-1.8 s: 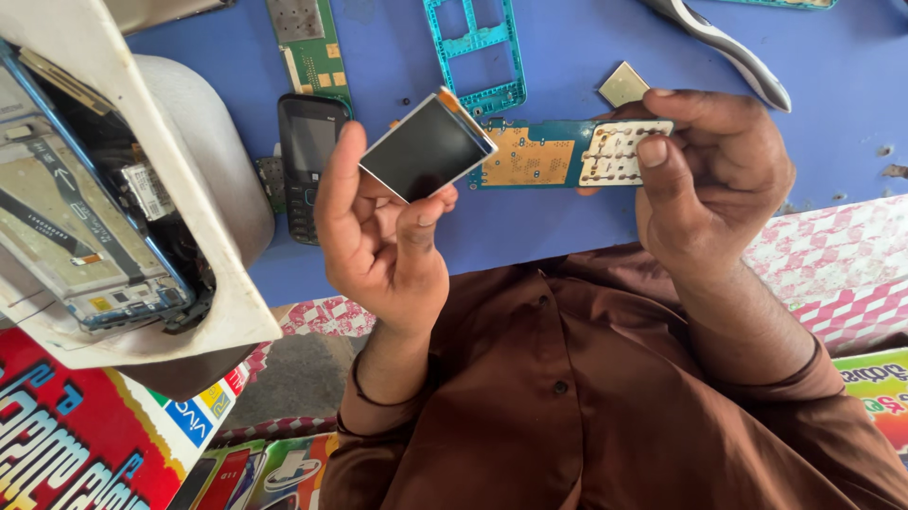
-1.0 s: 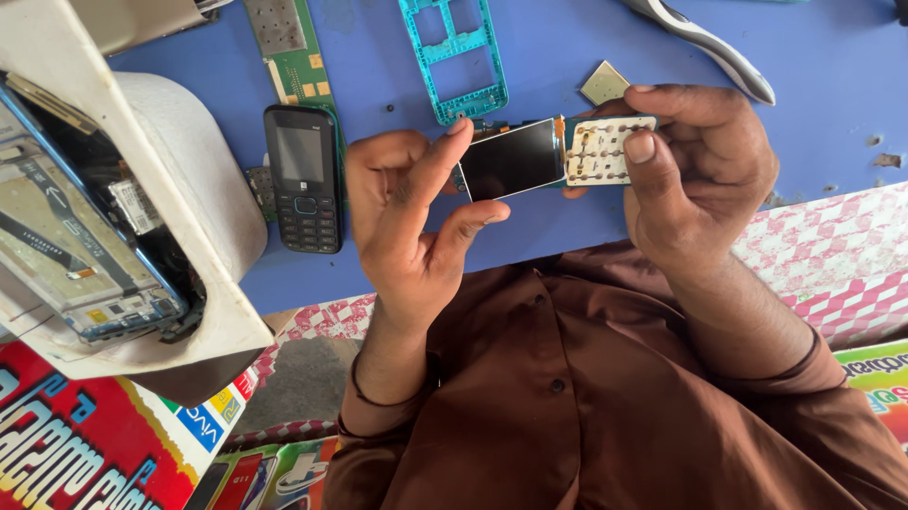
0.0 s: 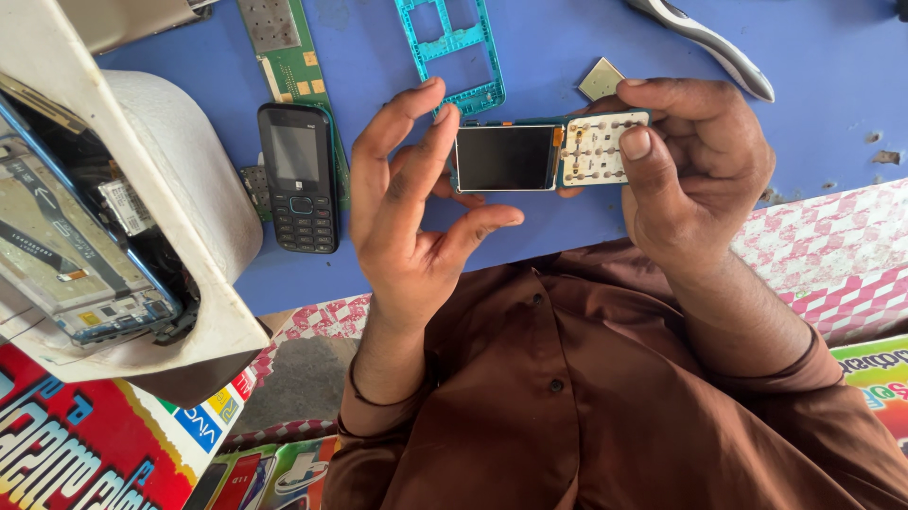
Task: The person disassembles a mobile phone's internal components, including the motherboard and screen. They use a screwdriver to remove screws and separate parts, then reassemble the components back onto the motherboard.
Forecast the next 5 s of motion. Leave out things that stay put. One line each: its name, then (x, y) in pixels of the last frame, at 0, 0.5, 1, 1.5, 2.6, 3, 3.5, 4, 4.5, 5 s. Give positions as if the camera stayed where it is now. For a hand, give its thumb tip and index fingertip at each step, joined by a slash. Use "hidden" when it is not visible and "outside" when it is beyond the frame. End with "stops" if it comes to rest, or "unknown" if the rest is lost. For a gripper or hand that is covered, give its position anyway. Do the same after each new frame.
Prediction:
small LCD screen with orange ribbon cable: (506, 157) (504, 161) (495, 162) (480, 163) (500, 177) (492, 172) (491, 172) (502, 185) (513, 205) (521, 159)
blue-green phone motherboard: (555, 153) (546, 156) (537, 156) (523, 165) (526, 200) (527, 188) (527, 185) (536, 178) (524, 192) (544, 202)
left hand: (525, 208)/(453, 112) (540, 221)/(486, 135) (480, 185)/(393, 113) (475, 169)/(420, 121) (498, 180)/(466, 122) (488, 178)/(452, 117) (488, 177)/(450, 118) (494, 190)/(465, 139) (493, 198)/(472, 187) (477, 205)/(473, 223)
right hand: (636, 130)/(633, 102) (630, 130)/(631, 107) (615, 130)/(620, 101) (577, 155)/(594, 115) (542, 178)/(555, 132) (542, 196)/(558, 135) (539, 188)/(557, 133) (526, 196)/(547, 162) (530, 200)/(550, 184) (516, 227)/(547, 219)

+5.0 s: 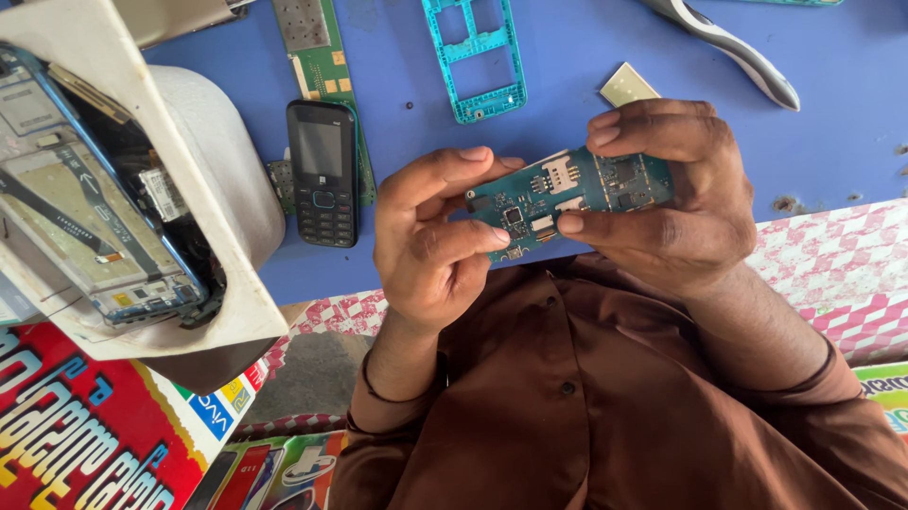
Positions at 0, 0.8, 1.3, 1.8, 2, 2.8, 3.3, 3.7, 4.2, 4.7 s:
blue-green phone motherboard: (567, 201) (567, 198) (575, 195) (576, 193) (576, 193) (585, 206) (587, 195) (589, 193) stops
left hand: (500, 203)/(497, 220) (502, 204)/(495, 215) (534, 221)/(508, 210) (543, 235)/(506, 203) (535, 243)/(499, 190) (543, 251)/(508, 162) (545, 247)/(513, 157) (546, 235)/(513, 156) (545, 229)/(507, 145) (545, 226)/(504, 156)
right hand: (538, 226)/(571, 218) (537, 229)/(568, 219) (536, 215)/(573, 210) (540, 207)/(581, 208) (541, 212)/(583, 210) (559, 217)/(592, 224) (564, 238)/(593, 212) (557, 229)/(597, 203) (562, 237)/(603, 204) (563, 234)/(611, 203)

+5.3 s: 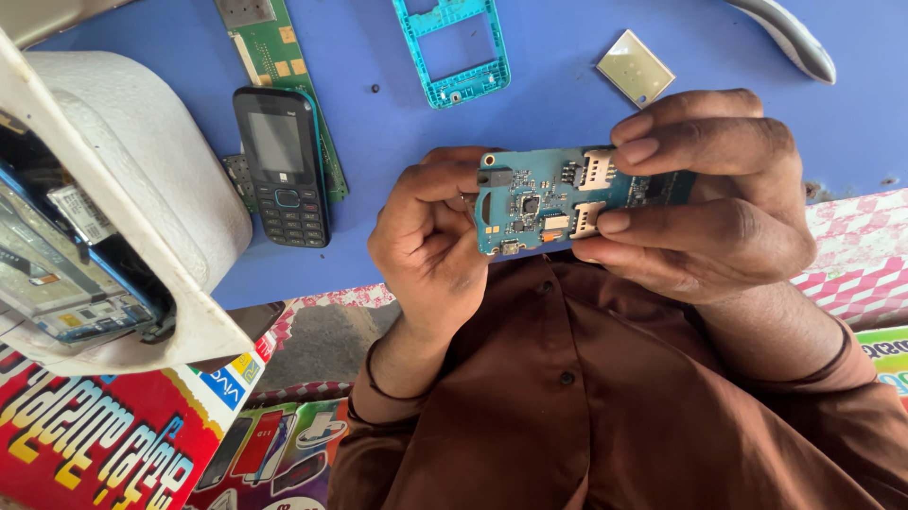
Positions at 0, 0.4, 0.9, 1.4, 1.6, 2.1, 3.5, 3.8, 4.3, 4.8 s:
small LCD screen with orange ribbon cable: hidden hidden hidden (527, 235) (520, 240) (530, 175) (507, 202) (531, 214) (571, 212) hidden
blue-green phone motherboard: (585, 195) (585, 191) (597, 172) (600, 170) (586, 177) (667, 88) (640, 109) (635, 142) (644, 166) (628, 207)
left hand: (504, 203)/(481, 185) (508, 200)/(483, 185) (525, 209)/(502, 195) (527, 216)/(504, 191) (528, 237)/(487, 166) (522, 229)/(467, 125) (481, 229)/(458, 166) (504, 219)/(477, 191) (533, 225)/(512, 219) (525, 204)/(504, 193)
right hand: (562, 250)/(613, 218) (561, 248)/(615, 218) (567, 229)/(623, 203) (576, 226)/(630, 193) (564, 233)/(616, 204) (645, 160)/(710, 122) (620, 156)/(690, 108) (641, 166)/(704, 135) (664, 181)/(720, 120) (641, 201)/(687, 156)

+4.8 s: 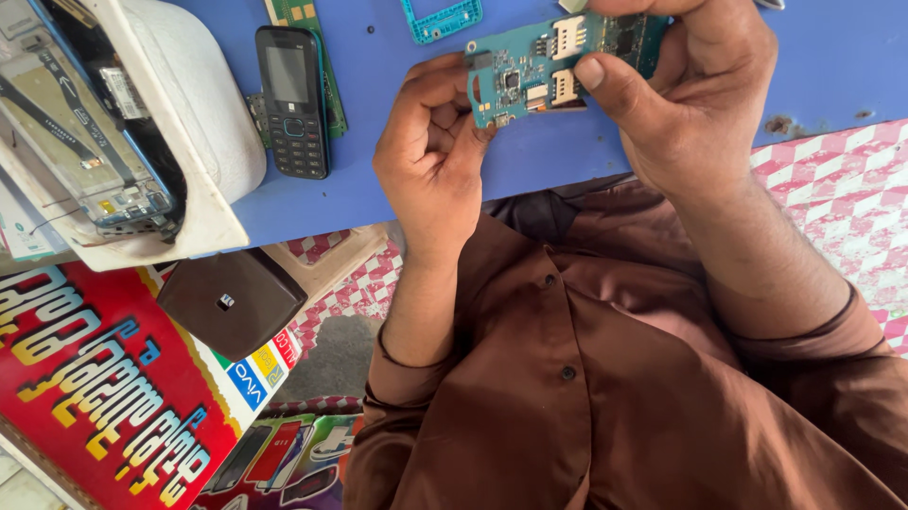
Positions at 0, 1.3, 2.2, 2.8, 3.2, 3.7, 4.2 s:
small LCD screen with orange ribbon cable: hidden hidden hidden hidden hidden (523, 113) (491, 104)
blue-green phone motherboard: (567, 65) (540, 83) (525, 80) (519, 94) (522, 94) (550, 47) (608, 70)
left hand: (496, 104)/(476, 91) (470, 125)/(435, 83) (473, 122)/(438, 90) (473, 120)/(438, 93) (472, 120)/(439, 94) (477, 128)/(459, 119) (470, 146)/(459, 140)
right hand: (577, 56)/(607, 3) (532, 135)/(567, 35) (536, 135)/(558, 38) (541, 133)/(545, 57) (539, 130)/(547, 56) (578, 81)/(583, 27) (608, 121)/(649, 50)

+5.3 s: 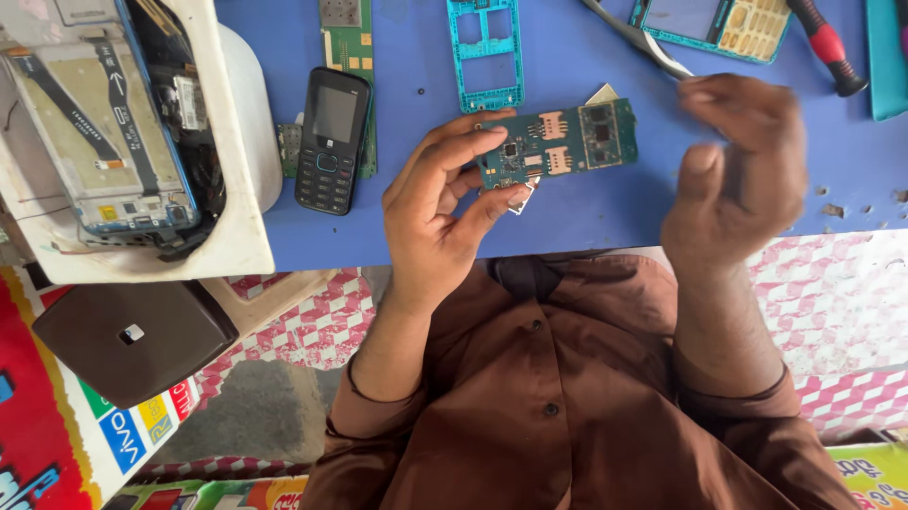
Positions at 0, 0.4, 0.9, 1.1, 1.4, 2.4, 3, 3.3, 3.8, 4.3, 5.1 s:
blue-green phone motherboard: (556, 144) (534, 126) (513, 134) (524, 132) (516, 124) (502, 115) (505, 116) (505, 112) stops
red and black screwdriver: (826, 42) (826, 42) (848, 30) (862, 24) (830, 98) (542, 191) (539, 186) (540, 183) (536, 178) stops
left hand: (520, 187)/(502, 133) (498, 176)/(468, 129) (498, 172)/(440, 111) (506, 177)/(451, 114) (494, 183)/(444, 118) (474, 179)/(423, 133) (479, 184)/(429, 132) (477, 179)/(430, 127) (458, 165)/(431, 126) (449, 164)/(422, 124) (446, 164)/(422, 124)
right hand: (680, 145)/(686, 100) (755, 111)/(761, 98) (842, 67)/(886, 32) (831, 57)/(875, 17) (807, 119)/(833, 83) (563, 195)/(557, 176) (562, 194)/(552, 171) (564, 192)/(553, 168) (563, 190)/(545, 172) (554, 193)/(531, 179) (555, 191)/(537, 172)

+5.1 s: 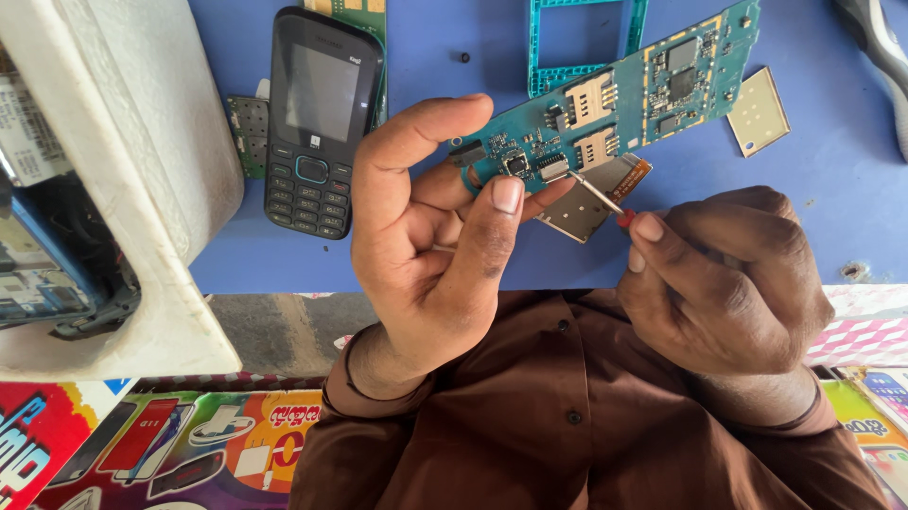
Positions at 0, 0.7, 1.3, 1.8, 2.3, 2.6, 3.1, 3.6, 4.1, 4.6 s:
left hand: (502, 186)/(468, 107) (505, 184)/(467, 103) (503, 178)/(466, 92) (497, 176)/(444, 66) (505, 177)/(466, 72) (505, 178)/(466, 75) stops

